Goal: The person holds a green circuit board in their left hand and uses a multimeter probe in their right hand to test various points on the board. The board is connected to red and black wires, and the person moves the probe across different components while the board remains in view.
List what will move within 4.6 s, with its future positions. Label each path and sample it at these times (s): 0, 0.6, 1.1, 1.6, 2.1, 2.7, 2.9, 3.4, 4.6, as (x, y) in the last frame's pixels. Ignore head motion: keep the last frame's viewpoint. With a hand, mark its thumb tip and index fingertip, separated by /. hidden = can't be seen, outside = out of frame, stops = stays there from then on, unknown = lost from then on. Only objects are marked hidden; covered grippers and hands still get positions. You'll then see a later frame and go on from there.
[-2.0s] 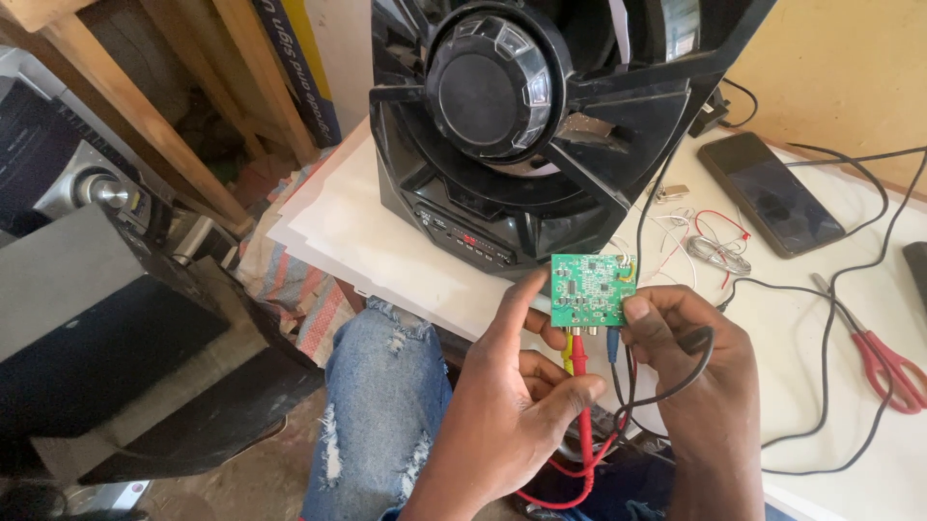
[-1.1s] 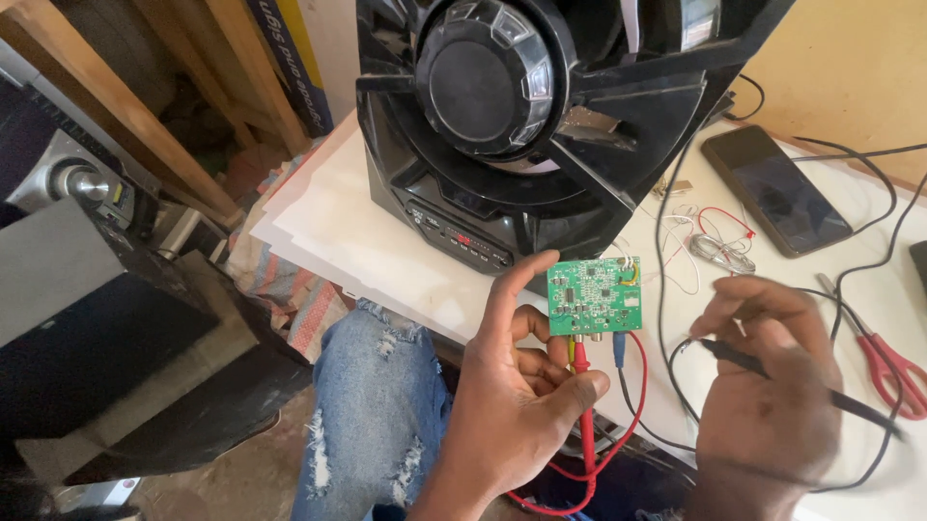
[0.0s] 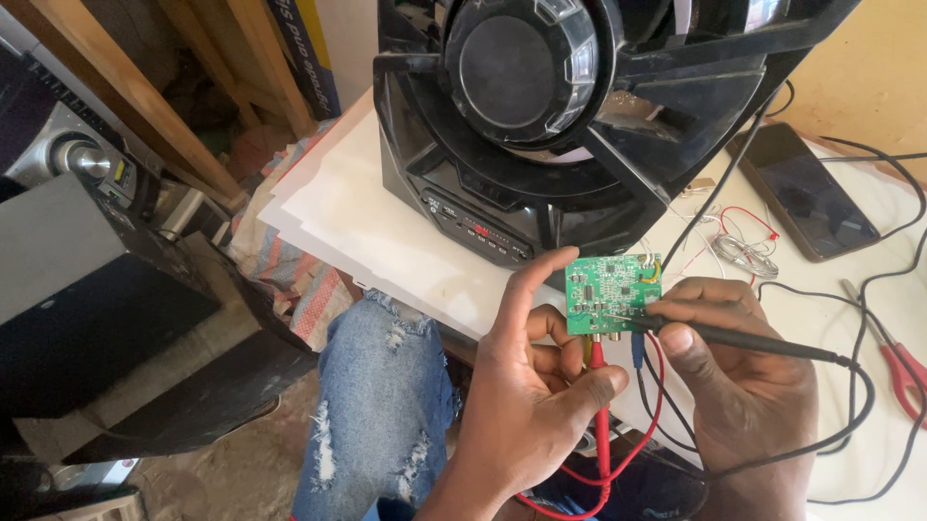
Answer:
green circuit board: (613, 294) (611, 296) (615, 295) (615, 298) (623, 296) (633, 294) (633, 292) (633, 282) (624, 279)
black multimeter probe: (731, 339) (727, 338) (724, 334) (724, 335) (730, 332) (752, 332) (760, 332) (744, 318) (739, 319)
red multimeter probe: (601, 402) (602, 403) (595, 399) (599, 403) (596, 397) (599, 403) (603, 400) (607, 388) (598, 367)
left hand: (621, 371)/(574, 250) (626, 370)/(572, 255) (619, 361)/(577, 255) (628, 368)/(576, 252) (622, 376)/(584, 251) (626, 373)/(587, 265) (626, 375)/(583, 266) (634, 356)/(587, 259) (615, 364)/(585, 259)
right hand: (669, 333)/(660, 311) (658, 327)/(652, 310) (660, 322)/(653, 313) (661, 323)/(653, 315) (671, 317)/(657, 317) (695, 317)/(676, 336) (710, 312)/(680, 310) (699, 314)/(678, 303) (697, 314)/(673, 299)

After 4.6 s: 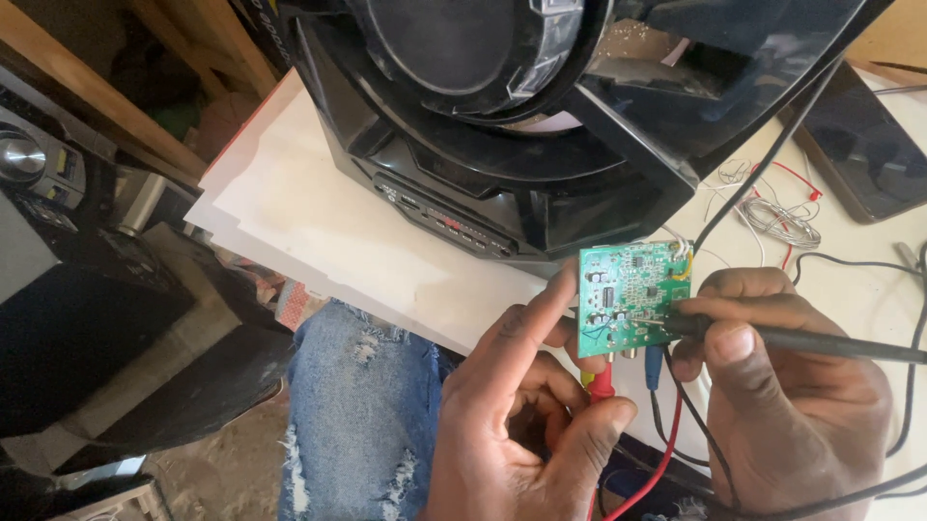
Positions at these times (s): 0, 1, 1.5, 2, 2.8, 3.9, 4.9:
green circuit board: (633, 297) (636, 302) (639, 304) (639, 315) (636, 312) stops
black multimeter probe: (789, 340) (798, 350) (791, 352) (789, 357) (795, 365) (805, 369) (796, 365)
red multimeter probe: (600, 420) (598, 456) (603, 457) (600, 470) (605, 464) (606, 472) (598, 470)
right hand: (733, 338)/(697, 306) (718, 336)/(701, 314) (704, 333)/(692, 313) (701, 335)/(688, 318) (702, 340)/(697, 337) (717, 347)/(716, 340) (720, 347)/(711, 336)

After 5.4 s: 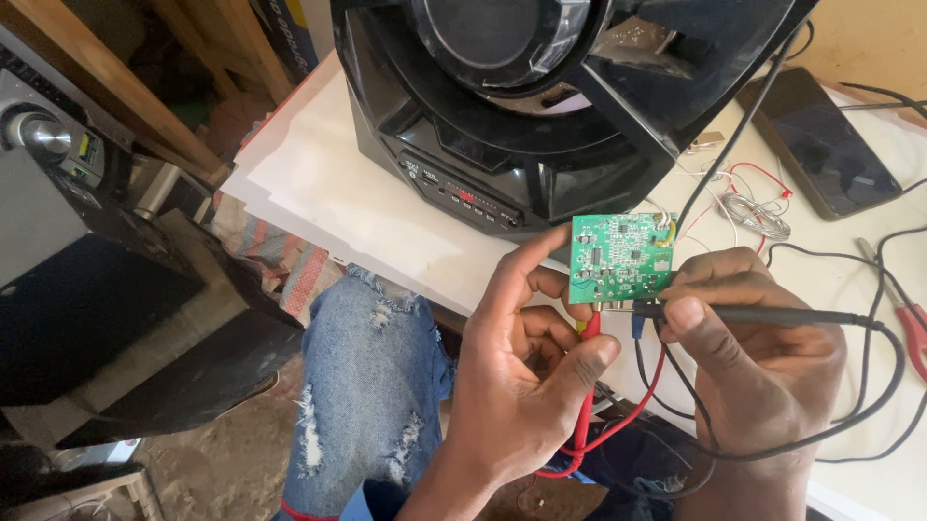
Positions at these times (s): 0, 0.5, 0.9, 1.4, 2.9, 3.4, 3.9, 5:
right hand: (674, 305)/(676, 304) (680, 303)/(676, 295) (687, 301)/(685, 286) (696, 289)/(689, 281) (692, 289)/(684, 280) (691, 289)/(682, 279) (687, 290)/(681, 282) (697, 287)/(686, 287)

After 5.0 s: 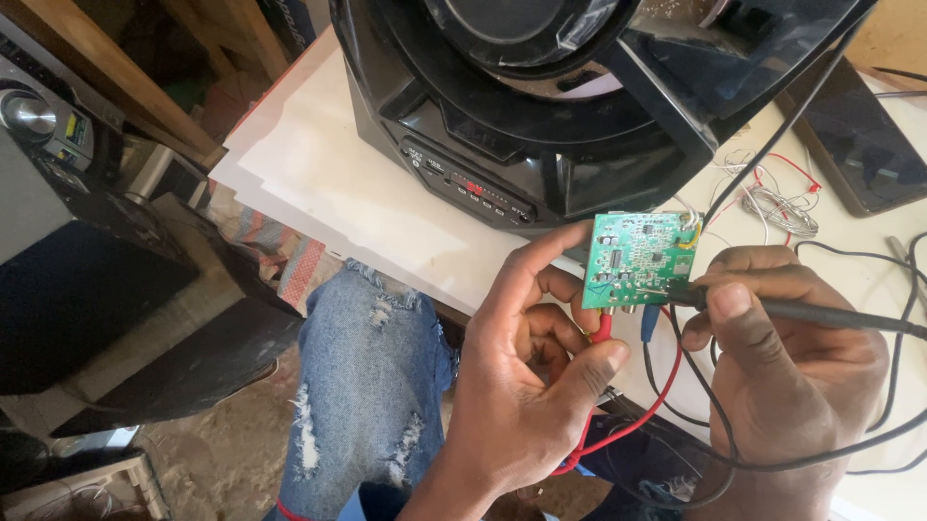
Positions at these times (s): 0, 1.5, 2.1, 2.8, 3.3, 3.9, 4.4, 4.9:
red multimeter probe: (592, 388) (642, 376) (642, 378) (639, 377) (641, 378) (641, 386) stops
left hand: (620, 346)/(586, 228) (662, 332)/(587, 241) (664, 335)/(587, 246) (660, 333)/(582, 243) (661, 337)/(587, 242) stops
right hand: (728, 294)/(713, 292) (764, 302)/(758, 295) (741, 300)/(736, 290) (729, 297)/(725, 285) (718, 296)/(725, 287) (721, 296)/(730, 290) (718, 291)/(723, 292) (720, 292)/(722, 293)

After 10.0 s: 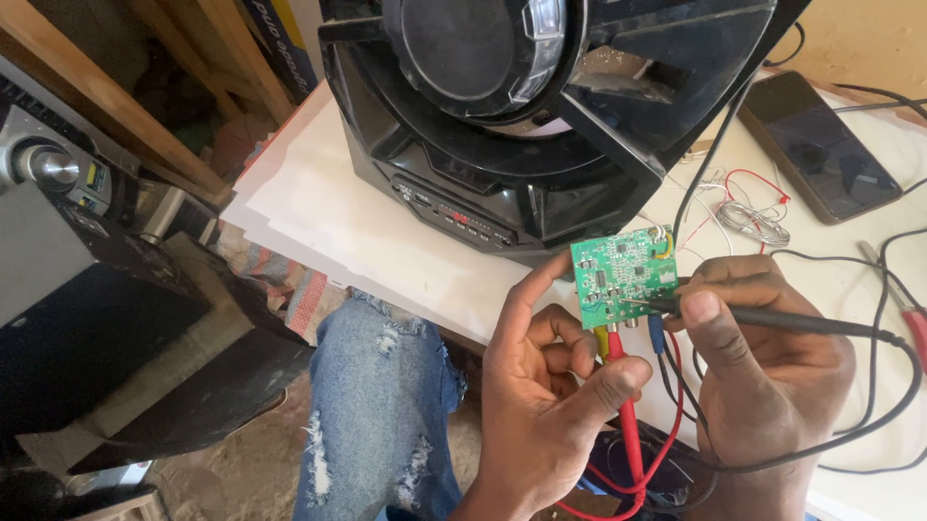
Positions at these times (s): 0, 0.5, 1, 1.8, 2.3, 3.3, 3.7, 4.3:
green circuit board: (626, 276) (620, 282) (609, 297) (613, 308) (622, 325) (638, 300) stops
black multimeter probe: (758, 316) (787, 318) (896, 397) (715, 419) outside (804, 222) stops
red multimeter probe: (626, 405) (627, 411) (656, 429) (678, 411) outside (769, 217) stops
left hand: (641, 361)/(573, 255) (643, 362)/(568, 256) (629, 358)/(571, 277) (614, 348)/(587, 320) (630, 384)/(583, 309) (656, 355)/(588, 300) (652, 351)/(586, 297) (655, 348)/(591, 289)
right hand: (690, 300)/(689, 305) (727, 293)/(718, 301) (866, 335)/(758, 348) (701, 454)/(688, 454) outside (917, 153)/(866, 143) (880, 88)/(849, 74) (866, 97)/(842, 70)

